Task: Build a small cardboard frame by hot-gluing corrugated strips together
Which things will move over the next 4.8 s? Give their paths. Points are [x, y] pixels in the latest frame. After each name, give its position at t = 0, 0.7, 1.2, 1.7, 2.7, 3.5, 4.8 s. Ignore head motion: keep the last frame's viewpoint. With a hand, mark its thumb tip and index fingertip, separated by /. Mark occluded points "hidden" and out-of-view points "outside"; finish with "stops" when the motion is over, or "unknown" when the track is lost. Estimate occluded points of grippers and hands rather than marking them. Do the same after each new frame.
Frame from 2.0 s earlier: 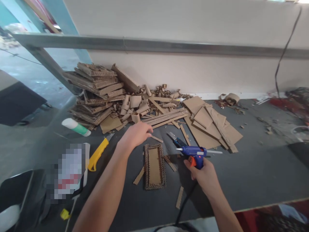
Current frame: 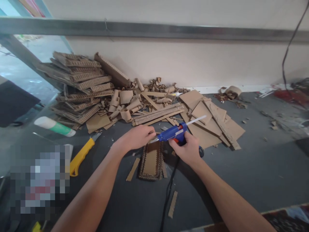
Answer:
blue hot glue gun: [174, 133] [176, 129] [180, 128] [177, 132] [172, 133] [167, 134] [172, 135]
short corrugated cardboard strip: [154, 140] [152, 133] hidden hidden hidden hidden hidden
left hand: [156, 134]/[153, 140] [151, 133]/[151, 133] [144, 136]/[139, 133] unknown
right hand: [172, 138]/[180, 143] [175, 135]/[185, 138] [177, 134]/[188, 138] [179, 138]/[186, 139] [177, 139]/[180, 137] [174, 138]/[174, 134] [182, 138]/[179, 132]

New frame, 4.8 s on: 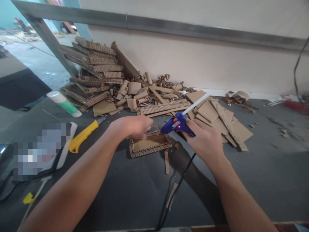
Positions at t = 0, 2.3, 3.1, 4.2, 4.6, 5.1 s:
blue hot glue gun: [176, 124] [172, 128] [177, 124] [186, 121] [184, 122] [181, 124]
short corrugated cardboard strip: hidden hidden [151, 120] [156, 135] [152, 135] [153, 136]
right hand: [186, 128]/[183, 122] [182, 131]/[178, 124] [182, 131]/[184, 126] [186, 129]/[194, 130] [190, 127]/[192, 124] [190, 128]/[187, 120]

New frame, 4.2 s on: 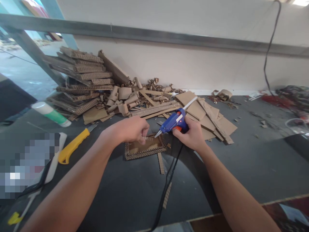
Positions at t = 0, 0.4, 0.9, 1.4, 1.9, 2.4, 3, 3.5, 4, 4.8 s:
blue hot glue gun: [175, 122] [174, 122] [171, 125] [169, 126] [172, 124] [185, 113] [181, 114] [179, 115] [178, 115] [166, 122]
short corrugated cardboard strip: [149, 137] [145, 138] [146, 138] [145, 139] [146, 138] [149, 137] [152, 140] [155, 140] [153, 139] hidden
left hand: [142, 142]/[140, 139] [139, 143]/[136, 139] [141, 143]/[138, 138] [140, 143]/[138, 138] [140, 143]/[139, 138] [145, 141]/[141, 137] [149, 143]/[146, 143] [153, 141]/[150, 143] stops
right hand: [176, 129]/[183, 129] [179, 127]/[182, 123] [180, 128]/[176, 120] [180, 128]/[175, 121] [179, 128]/[179, 122] [182, 121]/[189, 126] [178, 119]/[183, 125] [175, 120]/[181, 126] [174, 121]/[180, 126] [163, 129]/[167, 134]

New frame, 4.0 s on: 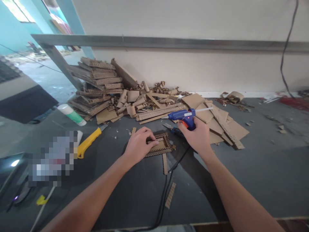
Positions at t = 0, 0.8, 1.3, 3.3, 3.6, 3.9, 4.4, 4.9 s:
blue hot glue gun: [183, 117] [171, 124] [171, 123] hidden [176, 120] [174, 121] [173, 121] [169, 124]
left hand: [158, 141]/[154, 142] [157, 141]/[154, 142] [157, 140]/[155, 141] [149, 133]/[146, 133] [151, 135]/[147, 126] [152, 136]/[149, 131] [154, 139]/[150, 133] [155, 146]/[152, 141]
right hand: [179, 123]/[186, 128] [168, 130]/[173, 135] [167, 129]/[170, 133] unknown

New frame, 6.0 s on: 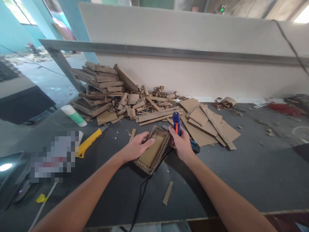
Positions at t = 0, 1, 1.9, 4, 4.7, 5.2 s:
blue hot glue gun: [177, 122] [175, 125] [175, 125] [168, 127] [166, 128] [170, 125]
small rectangular cardboard frame: [152, 150] [147, 147] [130, 143] [143, 142] [140, 147] [138, 145]
left hand: [156, 139]/[154, 142] [146, 139]/[143, 141] [136, 125]/[143, 130] [152, 138]/[152, 139] [145, 127]/[142, 129] [133, 123]/[129, 115]
right hand: [169, 125]/[171, 130] [167, 137]/[166, 135] [166, 130]/[169, 130] [159, 135]/[165, 136] [158, 137]/[163, 137] [162, 132]/[167, 133]

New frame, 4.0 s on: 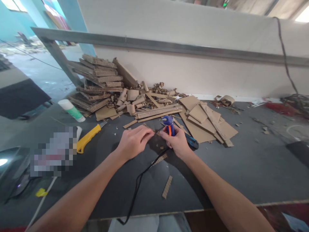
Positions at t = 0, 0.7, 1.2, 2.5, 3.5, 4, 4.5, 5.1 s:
blue hot glue gun: [168, 124] [166, 125] [170, 122] [191, 117] [185, 116] [174, 114] [157, 122] [159, 116]
small rectangular cardboard frame: [142, 139] [140, 143] [138, 142] [146, 159] [144, 151] [144, 151] [139, 149] [138, 138]
left hand: [151, 135]/[152, 135] [144, 124]/[141, 125] [132, 119]/[128, 111] [163, 146]/[157, 146] [137, 126]/[139, 125] [140, 134]/[130, 134] [144, 140]/[139, 137] [140, 132]/[137, 129]
right hand: [159, 131]/[164, 132] [158, 133]/[162, 133] [162, 129]/[166, 130] [197, 116]/[179, 118] [177, 119]/[174, 121] [175, 124]/[181, 119] [162, 125]/[162, 121] [164, 120]/[166, 116]

